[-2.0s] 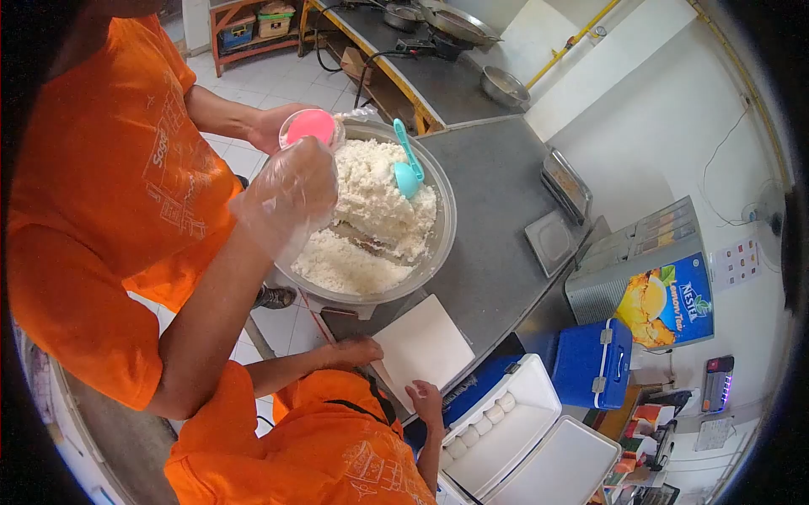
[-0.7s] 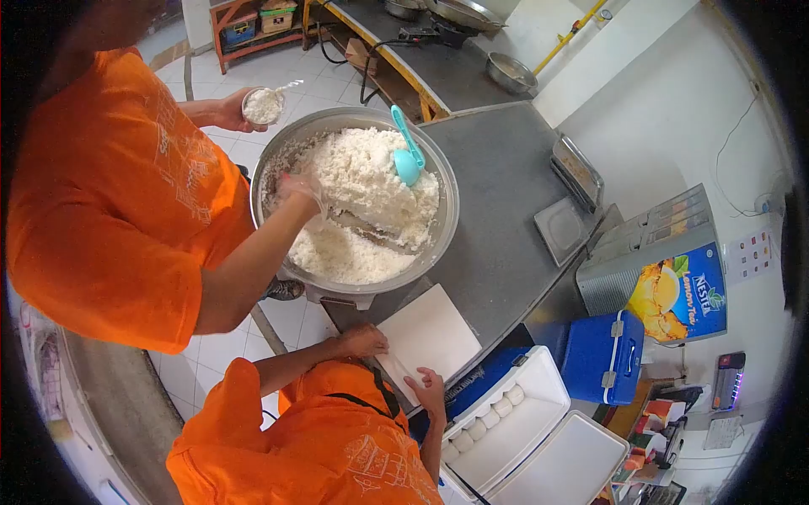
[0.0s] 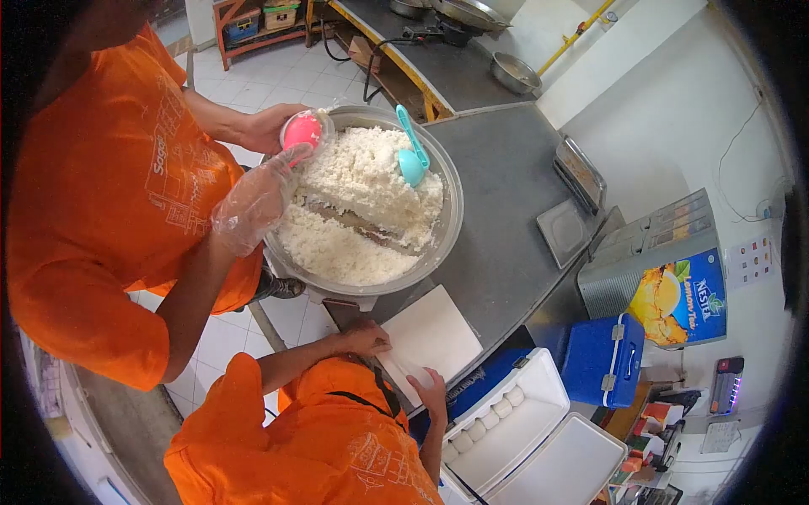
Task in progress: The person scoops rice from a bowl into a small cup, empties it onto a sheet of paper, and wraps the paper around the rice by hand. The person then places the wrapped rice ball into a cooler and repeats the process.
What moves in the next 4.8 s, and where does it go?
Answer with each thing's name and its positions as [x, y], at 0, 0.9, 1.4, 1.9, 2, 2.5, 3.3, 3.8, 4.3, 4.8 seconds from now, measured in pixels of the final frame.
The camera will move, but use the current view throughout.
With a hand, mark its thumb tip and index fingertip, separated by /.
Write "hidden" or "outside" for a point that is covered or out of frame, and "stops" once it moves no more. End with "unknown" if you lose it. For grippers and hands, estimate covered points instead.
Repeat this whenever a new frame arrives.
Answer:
left hand: [389, 349]/[386, 346] [385, 352]/[383, 348] [385, 347]/[386, 345] [388, 365]/[390, 359] [387, 362]/[389, 357] [373, 344]/[370, 340] [380, 359]/[387, 351] [381, 359]/[385, 352] [414, 362]/[432, 363] [410, 328]/[412, 320]
right hand: [408, 377]/[424, 369] [409, 373]/[420, 366] [416, 371]/[418, 370] [414, 376]/[415, 373] [414, 381]/[414, 378] [413, 395]/[413, 397] [412, 388]/[413, 384] [417, 384]/[419, 380] [416, 388]/[419, 384] [443, 367]/[442, 375]

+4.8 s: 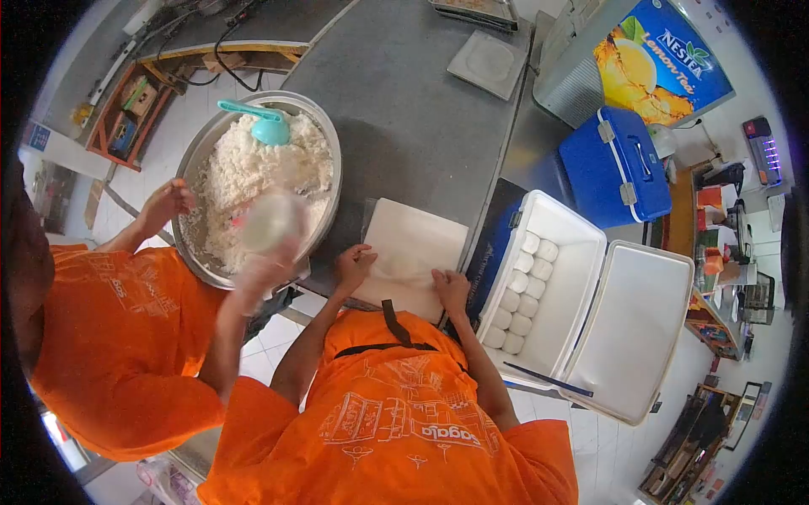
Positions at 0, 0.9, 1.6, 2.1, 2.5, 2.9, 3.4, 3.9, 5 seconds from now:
white paper rice wrapper: [411, 256] [406, 258] [398, 270] [406, 261] [404, 278] [406, 264] [399, 271] [405, 274] [406, 284]
right hand: [433, 273]/[441, 279] [436, 228]/[435, 222] [405, 286]/[404, 269] [423, 267]/[430, 256] [418, 300]/[422, 280] [421, 274]/[421, 266] [413, 279]/[409, 269] [407, 267]/[400, 262] [391, 298]/[407, 265]

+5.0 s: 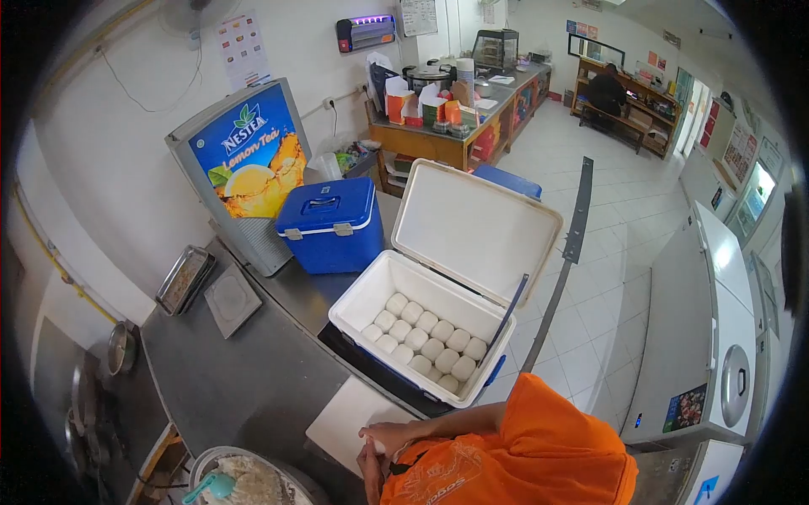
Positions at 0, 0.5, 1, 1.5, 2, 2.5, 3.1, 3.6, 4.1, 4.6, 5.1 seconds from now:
white paper rice wrapper: [377, 442] [372, 436] [392, 363] [431, 373] [434, 377] [416, 362] hidden hidden hidden hidden hidden
white paper rice wrapper: hidden hidden [362, 420] [362, 420] [353, 428] [349, 429] [343, 436] stops
left hand: [368, 439]/[380, 444] [373, 454]/[371, 454] [392, 467]/[382, 456] [383, 461]/[380, 455] [375, 463]/[374, 464] [376, 465]/[374, 465] [373, 466]/[370, 466] [369, 465]/[367, 465] [372, 467]/[366, 467] [368, 475]/[365, 473] [368, 474]/[365, 472]
right hand: [386, 456]/[360, 437] [378, 451]/[361, 427] [393, 357]/[386, 352] [426, 377]/[430, 364] [431, 373]/[428, 378] [418, 353]/[423, 350] [382, 444]/[382, 442] [377, 442]/[378, 440] [379, 442]/[378, 440] [378, 437]/[377, 435] [379, 436]/[379, 432]

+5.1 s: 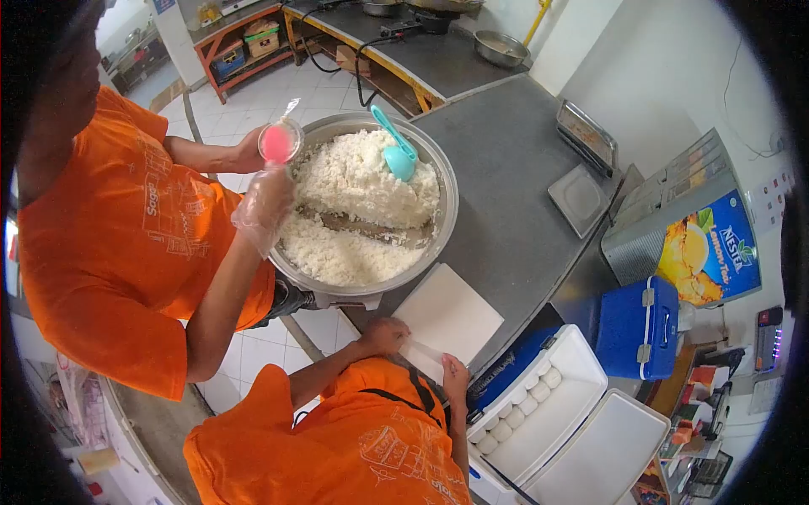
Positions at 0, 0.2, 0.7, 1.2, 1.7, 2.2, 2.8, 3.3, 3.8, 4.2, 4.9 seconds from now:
left hand: [403, 337]/[406, 334] [404, 336]/[406, 334] [403, 336]/[404, 333] [401, 337]/[402, 335] [404, 335]/[404, 334] [404, 341]/[406, 337] [406, 340]/[410, 336] [404, 344]/[409, 340] [406, 344]/[409, 338] [405, 346]/[408, 340] [408, 349]/[425, 345]
right hand: [445, 357]/[445, 355] [444, 357]/[445, 355] [445, 354]/[447, 352] [444, 354]/[445, 352] [444, 353]/[445, 352] [443, 355]/[445, 353] [444, 355]/[446, 353] [443, 355]/[445, 353] [433, 368]/[440, 358] [436, 367]/[440, 358] [447, 374]/[445, 371]

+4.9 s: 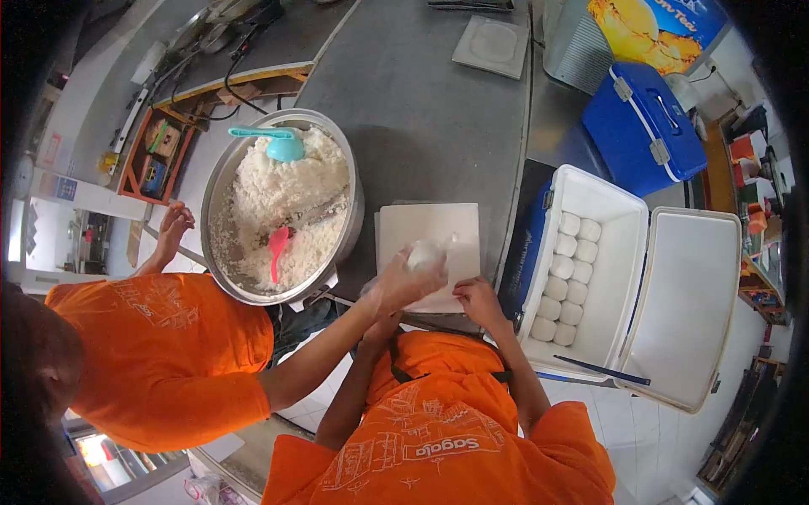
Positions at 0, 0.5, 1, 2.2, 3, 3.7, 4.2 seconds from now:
white paper rice wrapper: [430, 255] [428, 259] [434, 261] [424, 260] [425, 264] [421, 274] [438, 266]
left hand: [404, 296]/[419, 282] [391, 262]/[389, 261] [427, 293]/[420, 268] [410, 278]/[405, 259] [405, 277]/[406, 269] [415, 278]/[409, 264] [419, 265]/[416, 259]
right hand: [461, 296]/[458, 294] [458, 253]/[457, 254] [470, 252]/[476, 238] [440, 278]/[443, 260] [450, 267]/[444, 256] [439, 266]/[435, 257] [421, 268]/[428, 255]

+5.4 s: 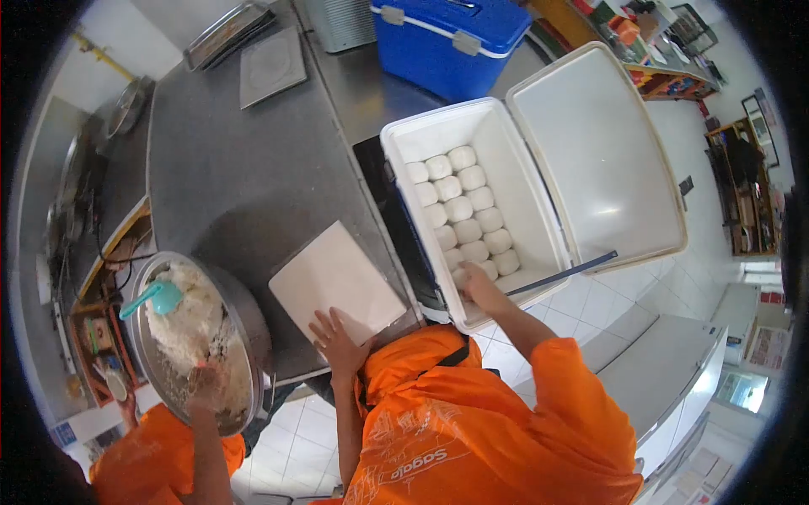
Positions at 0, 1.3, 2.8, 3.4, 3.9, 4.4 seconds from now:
left hand: [373, 339]/[331, 309] [370, 339]/[330, 313] [353, 333]/[350, 331] [357, 330]/[352, 327] [342, 337]/[340, 327] [310, 325]/[305, 323]
right hand: [453, 278]/[459, 263] [459, 279]/[466, 279] [366, 320]/[366, 309] [367, 314]/[370, 311] [381, 316]/[380, 314] [355, 280]/[360, 277]

